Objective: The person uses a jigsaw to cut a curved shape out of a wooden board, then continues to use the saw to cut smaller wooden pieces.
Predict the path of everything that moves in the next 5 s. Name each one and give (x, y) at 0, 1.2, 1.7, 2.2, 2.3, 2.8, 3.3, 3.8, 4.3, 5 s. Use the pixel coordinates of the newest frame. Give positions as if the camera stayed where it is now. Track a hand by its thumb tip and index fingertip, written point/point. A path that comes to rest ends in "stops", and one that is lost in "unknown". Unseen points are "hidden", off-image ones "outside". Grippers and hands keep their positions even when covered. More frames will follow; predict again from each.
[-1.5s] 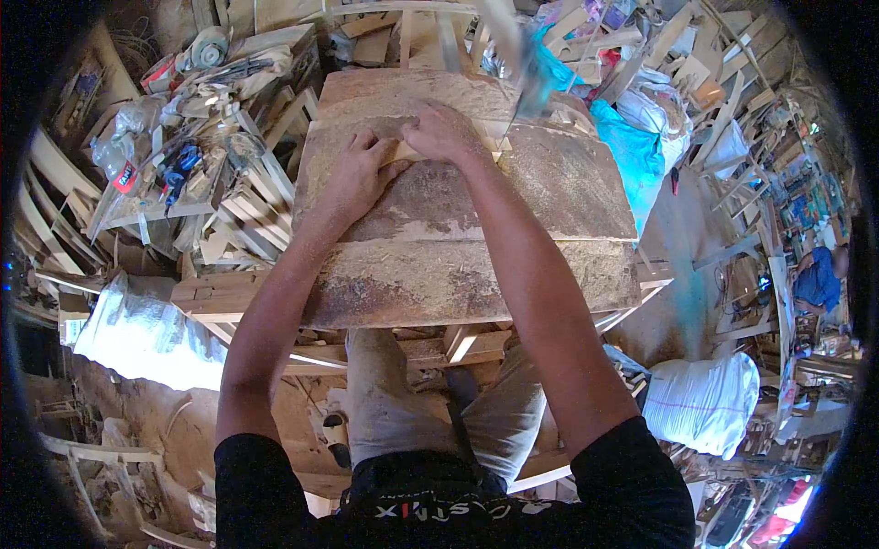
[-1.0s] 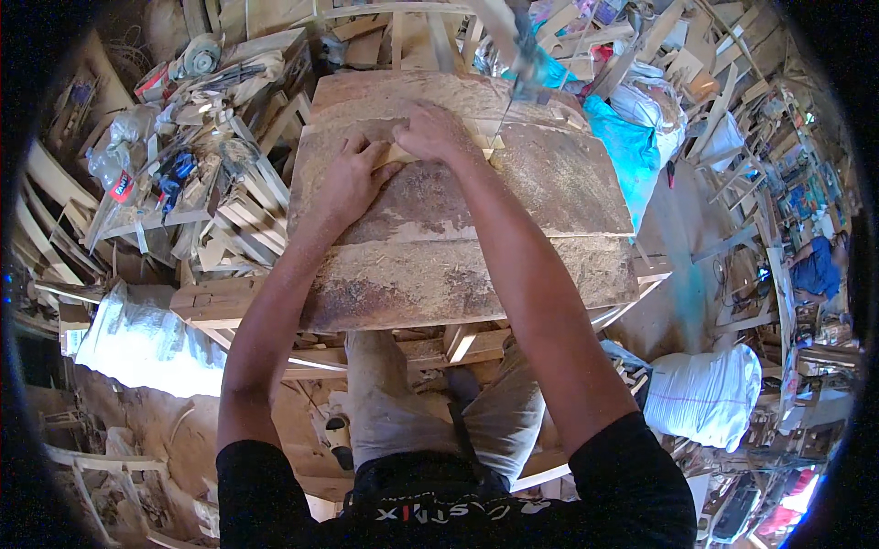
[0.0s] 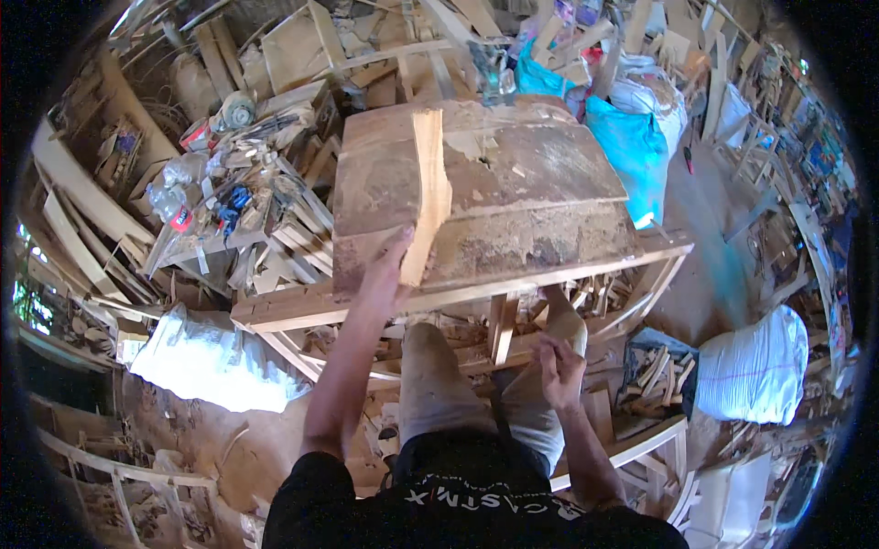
small curved wooden piece: (431, 196) (565, 308) (634, 415) hidden hidden hidden hidden hidden hidden hidden
left hand: (408, 229)/(424, 233) (320, 256)/(301, 232) (320, 241)/(308, 237) (320, 247)/(306, 230) (311, 255)/(297, 237) (318, 264)/(317, 255) (380, 418)/(383, 413) (414, 517)/(410, 516) (385, 547)/outside (308, 508)/(324, 514)
right hand: (546, 347)/(540, 337) (564, 347)/(556, 346) (629, 424)/(621, 430) (550, 422)/(555, 424) (523, 434)/(526, 437) (615, 307)/(617, 306) (620, 177)/(623, 175) (612, 165)/(615, 167) (625, 170)/(622, 178) (595, 184)/(596, 184)

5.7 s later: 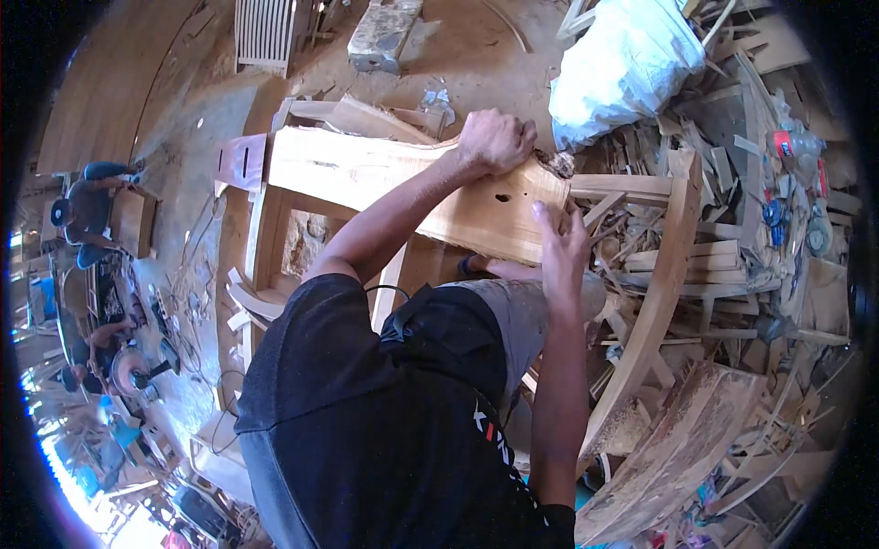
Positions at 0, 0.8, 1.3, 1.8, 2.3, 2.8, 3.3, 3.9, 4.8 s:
long curved wooden plank: (398, 183) (385, 200) (357, 187) (348, 180) (342, 165) (345, 166) (357, 170) (416, 215) (632, 424)
left hand: (532, 129)/(509, 141) (345, 187)/(311, 199) (354, 195)/(362, 194) (341, 189)/(349, 190) (322, 175)/(335, 172) (323, 175)/(334, 172) (383, 183)/(395, 180) (301, 168)/(326, 162) (633, 293)/(635, 288)
right hand: (539, 203)/(549, 203) (529, 231)/(535, 227) (469, 217)/(482, 216) (717, 252)/(735, 243) (713, 303)/(729, 296) (702, 299)/(717, 292) (531, 179)/(541, 174) (577, 278)/(594, 257) outside

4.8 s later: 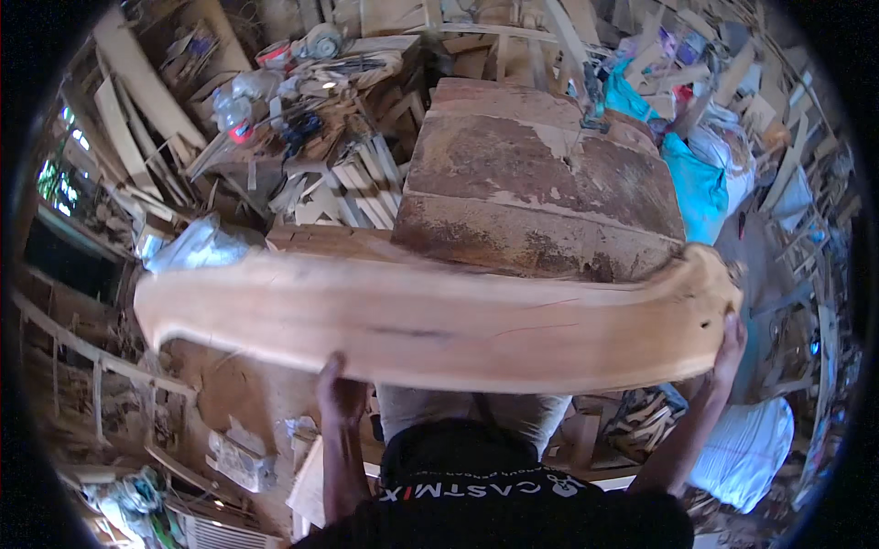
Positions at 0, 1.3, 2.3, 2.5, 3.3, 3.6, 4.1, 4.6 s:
long curved wooden plank: (446, 329) (524, 247) (536, 209) (535, 207) (541, 185) (541, 184) (541, 184) (562, 180)
left hand: (333, 358)/(347, 335) (474, 274)/(479, 265) (508, 146)/(499, 129) (514, 143)/(505, 128) (526, 130)/(520, 115) (524, 129)/(515, 114) (522, 125)/(512, 112) (503, 121)/(496, 110)
right hand: (729, 315)/(721, 305) (719, 337)/(719, 335) (613, 240)/(632, 217) (617, 238)/(636, 215) (630, 215)/(643, 193) (629, 213)/(641, 191) (630, 208)/(640, 186) (620, 200)/(630, 177)

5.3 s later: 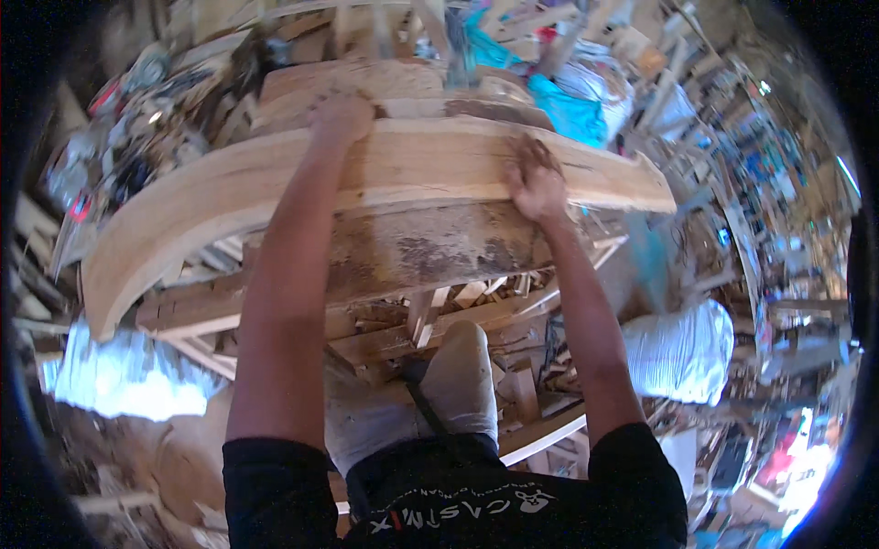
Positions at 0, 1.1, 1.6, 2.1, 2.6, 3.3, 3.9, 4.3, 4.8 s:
long curved wooden plank: (405, 162) (353, 160) (390, 157) (392, 157) (384, 157) (392, 153) (375, 151) (373, 148) (336, 155)
left hand: (359, 106)/(342, 100) (363, 103)/(346, 88) (355, 99)/(340, 89) (355, 103)/(338, 88) (354, 104)/(339, 90) (355, 100)/(338, 84) (368, 97)/(342, 76) (392, 202)/(376, 118) (403, 197)/(368, 116)
right hand: (510, 166)/(514, 138) (507, 159)/(512, 132) (505, 151)/(513, 128) stops

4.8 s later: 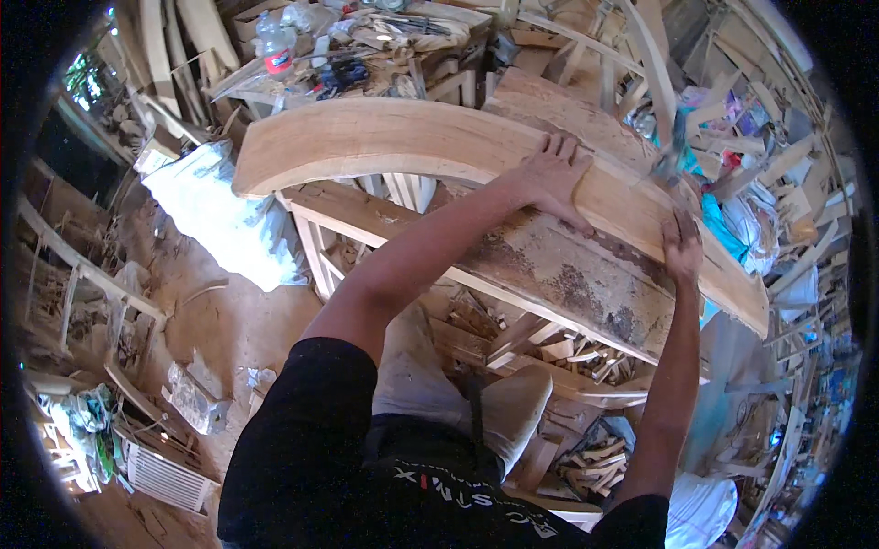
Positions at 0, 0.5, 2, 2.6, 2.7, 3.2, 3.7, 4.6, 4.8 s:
long curved wooden plank: (543, 167) (579, 184) (603, 183) (596, 177) (597, 172) (581, 175) (585, 173) stops
left hand: (581, 234)/(586, 154) (576, 227)/(584, 150) (564, 201)/(587, 143) (561, 201)/(583, 141) (563, 205)/(579, 138) (575, 215)/(590, 143) (576, 215)/(590, 143) (572, 206)/(595, 143) (570, 201)/(594, 141)
right hand: (667, 223)/(677, 207) (665, 220)/(676, 207) (652, 210)/(661, 212) (648, 205)/(656, 208) (648, 211)/(656, 220) (667, 212)/(679, 202) stops

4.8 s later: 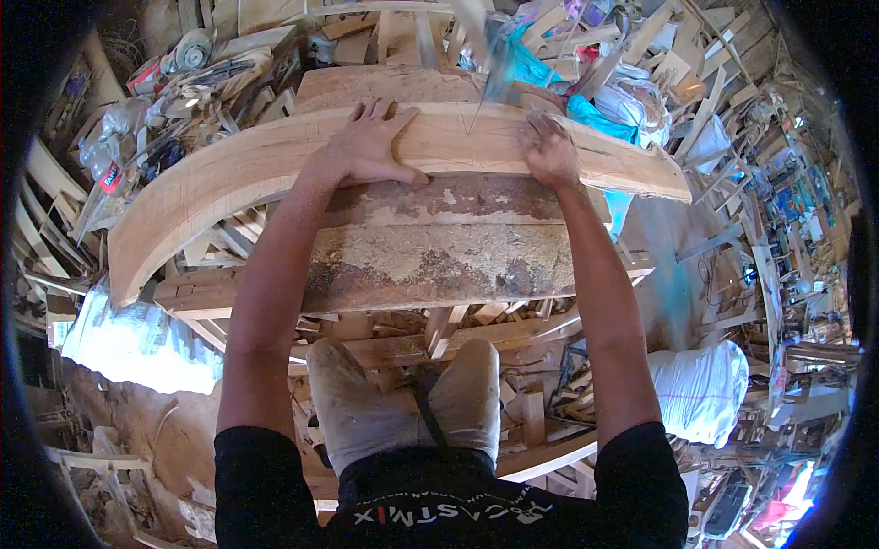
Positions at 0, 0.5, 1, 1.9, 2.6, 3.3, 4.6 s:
left hand: (411, 181)/(413, 106) (410, 179)/(415, 105) (408, 178)/(416, 105) (430, 125)/(419, 104) (431, 117)/(418, 94) (432, 114)/(418, 91) (433, 108)/(416, 85)
right hand: (523, 134)/(531, 117) (511, 136)/(528, 112) (506, 139)/(527, 114) (513, 120)/(527, 101) (506, 128)/(520, 111) (507, 128)/(518, 112) (512, 124)/(524, 106)

